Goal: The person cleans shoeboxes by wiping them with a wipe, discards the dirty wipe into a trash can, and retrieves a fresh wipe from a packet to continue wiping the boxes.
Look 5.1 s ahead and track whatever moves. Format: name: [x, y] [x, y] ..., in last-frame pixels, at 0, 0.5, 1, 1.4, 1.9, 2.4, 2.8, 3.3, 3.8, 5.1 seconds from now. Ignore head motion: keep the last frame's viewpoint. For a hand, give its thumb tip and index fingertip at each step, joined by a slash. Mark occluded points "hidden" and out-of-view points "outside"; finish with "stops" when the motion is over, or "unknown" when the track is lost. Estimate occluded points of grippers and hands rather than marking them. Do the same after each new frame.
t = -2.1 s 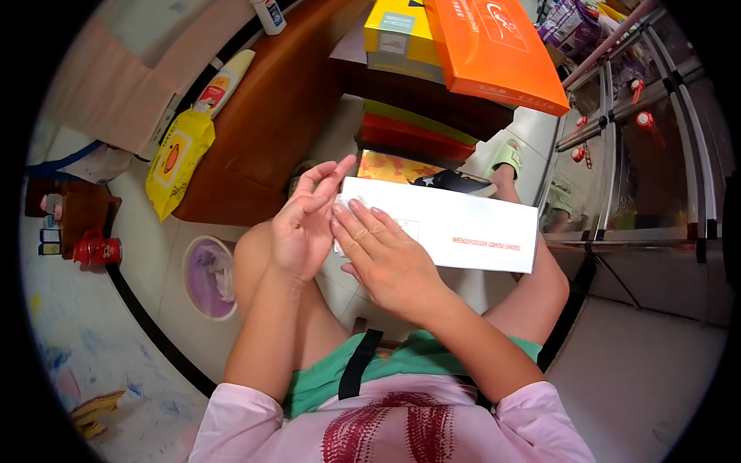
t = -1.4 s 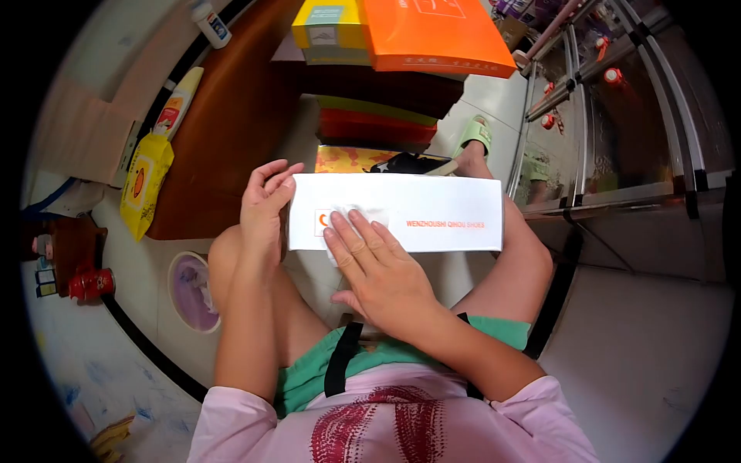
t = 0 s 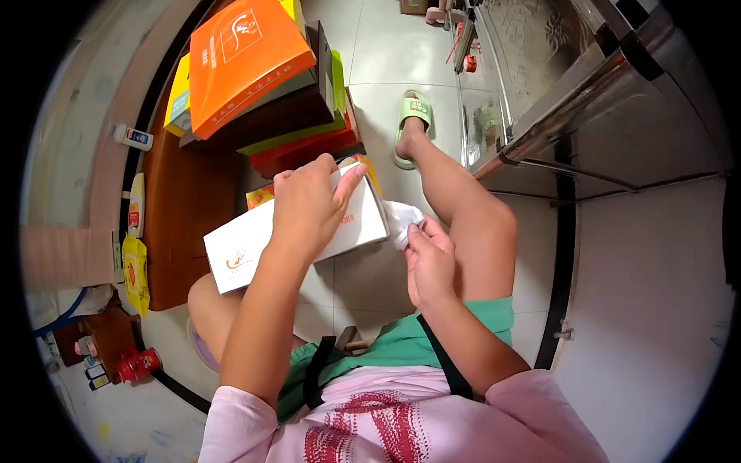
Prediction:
white shoebox with orange logo: [299, 229] [268, 226] [308, 319] [330, 315] [440, 216] [442, 157] [437, 182] [440, 169] [430, 171] [424, 178]
white wet wipe: [403, 222] [416, 245] [390, 241] [387, 256] [466, 188] [555, 106] [575, 153] [553, 140] [542, 138] [541, 135]
small navy shoe with white sole: [299, 184] [299, 184] [299, 184] [299, 184] [346, 323] [343, 322] [276, 209] [291, 162] [294, 158] [273, 250]
left hand: [352, 172]/[332, 180] [156, 240]/[194, 239] [223, 295]/[250, 303] [244, 273]/[265, 275] [344, 325]/[331, 297] [338, 324]/[357, 299] [253, 222]/[279, 183] [274, 159]/[306, 147] [270, 157]/[299, 151] [257, 208]/[257, 202]
right hand: [412, 223]/[404, 206] [447, 254]/[434, 215] [402, 248]/[392, 225] [387, 258]/[373, 264] [556, 114]/[535, 122] [550, 114]/[538, 130] [572, 143]/[555, 161] [553, 128]/[540, 141] [541, 127]/[531, 138] [537, 123]/[531, 138]

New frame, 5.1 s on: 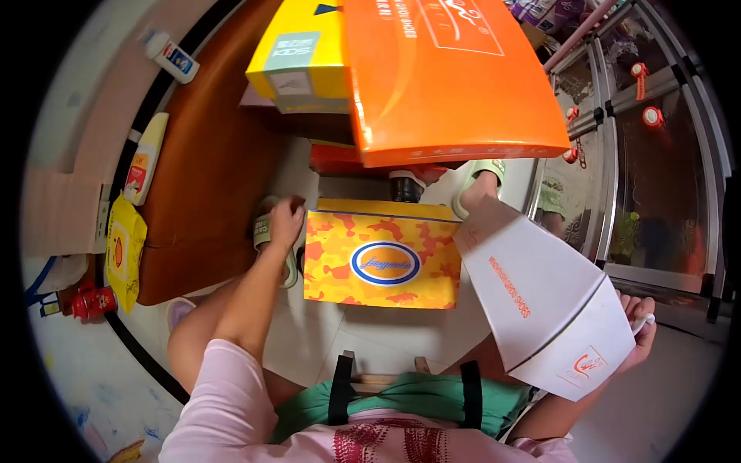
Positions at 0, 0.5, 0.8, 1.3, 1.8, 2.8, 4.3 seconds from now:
white shoebox with orange logo: [542, 295] [548, 314] [559, 319] [546, 315] [543, 320] [397, 455] [341, 413]
white wet wipe: [644, 323] [646, 337] [646, 340] [639, 329] [636, 339] [471, 430] [489, 413]
small navy shoe with white sole: [405, 186] [417, 187] [411, 188] [414, 189] [373, 183] hidden outside
left hand: [299, 206]/[300, 198] [415, 186]/[401, 162] [401, 204]/[387, 193] [416, 201]/[408, 194] [336, 192]/[333, 184] [401, 425]/[376, 432] [371, 424]/[408, 404]
right hand: [647, 314]/[637, 320] [652, 325]/[640, 334] [655, 331]/[639, 340] [648, 316]/[634, 326] [645, 328]/[628, 338] [480, 430]/[463, 428] [489, 412]/[506, 426]

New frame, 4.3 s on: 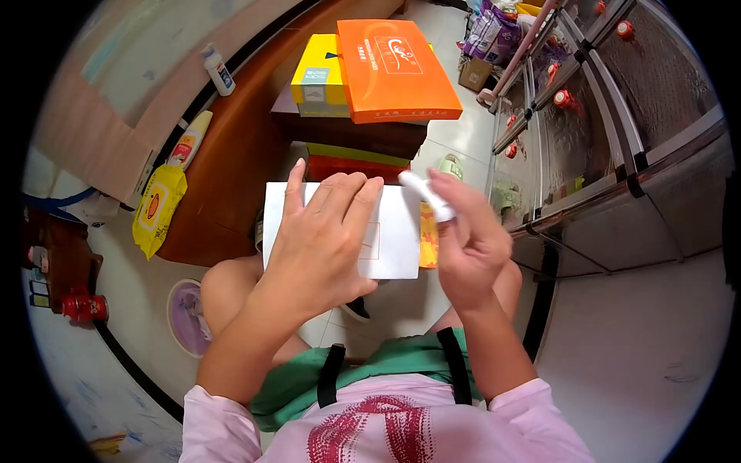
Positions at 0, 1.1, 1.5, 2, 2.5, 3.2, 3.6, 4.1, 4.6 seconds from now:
white shoebox with orange logo: [343, 230] [377, 258] [371, 260] [371, 268] [370, 279] [388, 269] [395, 276] [377, 271] [370, 256]
white wet wipe: [427, 194] [427, 216] [426, 225] [407, 253] [388, 281] [334, 272] [357, 226] [349, 252] [310, 274]
left hand: [362, 278]/[380, 182] [351, 305]/[349, 215] [348, 300]/[337, 215] [355, 307]/[334, 226] [346, 326]/[306, 214] [347, 319]/[316, 219] [357, 318]/[322, 228] [337, 318]/[309, 222] [338, 302]/[300, 212]
right hand: [435, 217]/[434, 185] [372, 282]/[397, 214] [367, 312]/[398, 235] unknown

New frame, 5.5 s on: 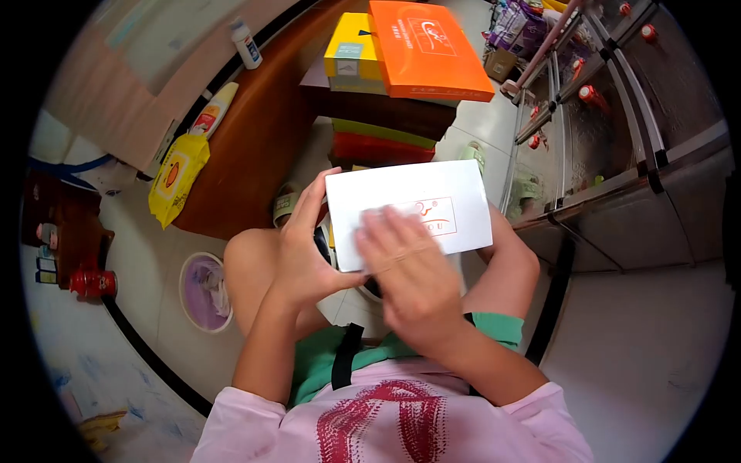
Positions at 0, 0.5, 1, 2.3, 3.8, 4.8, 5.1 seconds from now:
white shoebox with orange logo: [408, 215] [405, 212] [415, 221] [415, 241] [428, 238] [421, 238] [420, 244]
white wet wipe: [376, 229] [450, 226] [366, 234] [350, 206] [493, 208] [480, 243] [473, 191]
left hand: [369, 266]/[335, 173] [370, 266]/[332, 171] [371, 273]/[332, 178] [383, 294]/[341, 192] [384, 289]/[368, 194] [377, 287]/[374, 197] [371, 290]/[370, 199]
right hand: [388, 267]/[373, 225] [452, 263]/[433, 230] [371, 284]/[356, 250] [342, 301]/[346, 218] [488, 234]/[500, 192] [485, 244]/[491, 239] [477, 203]/[484, 201]

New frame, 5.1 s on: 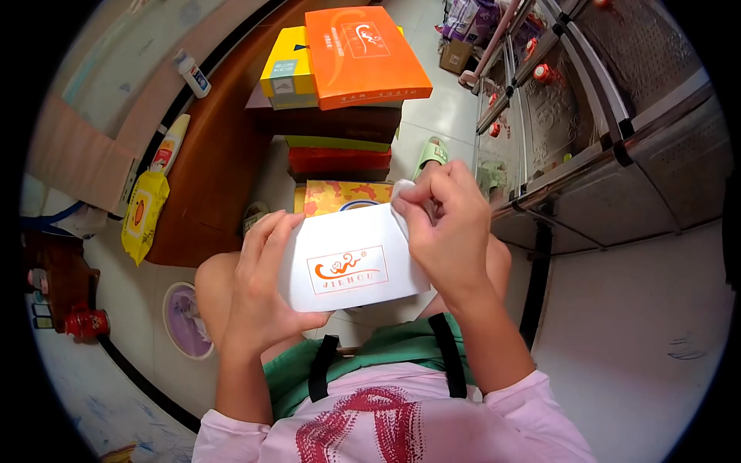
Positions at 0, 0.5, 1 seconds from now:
white shoebox with orange logo: [353, 258] [352, 264] [340, 265]
white wet wipe: [403, 197] [400, 215] [354, 243]
right hand: [410, 208]/[415, 206] [402, 219]/[405, 214] [367, 247]/[363, 243]

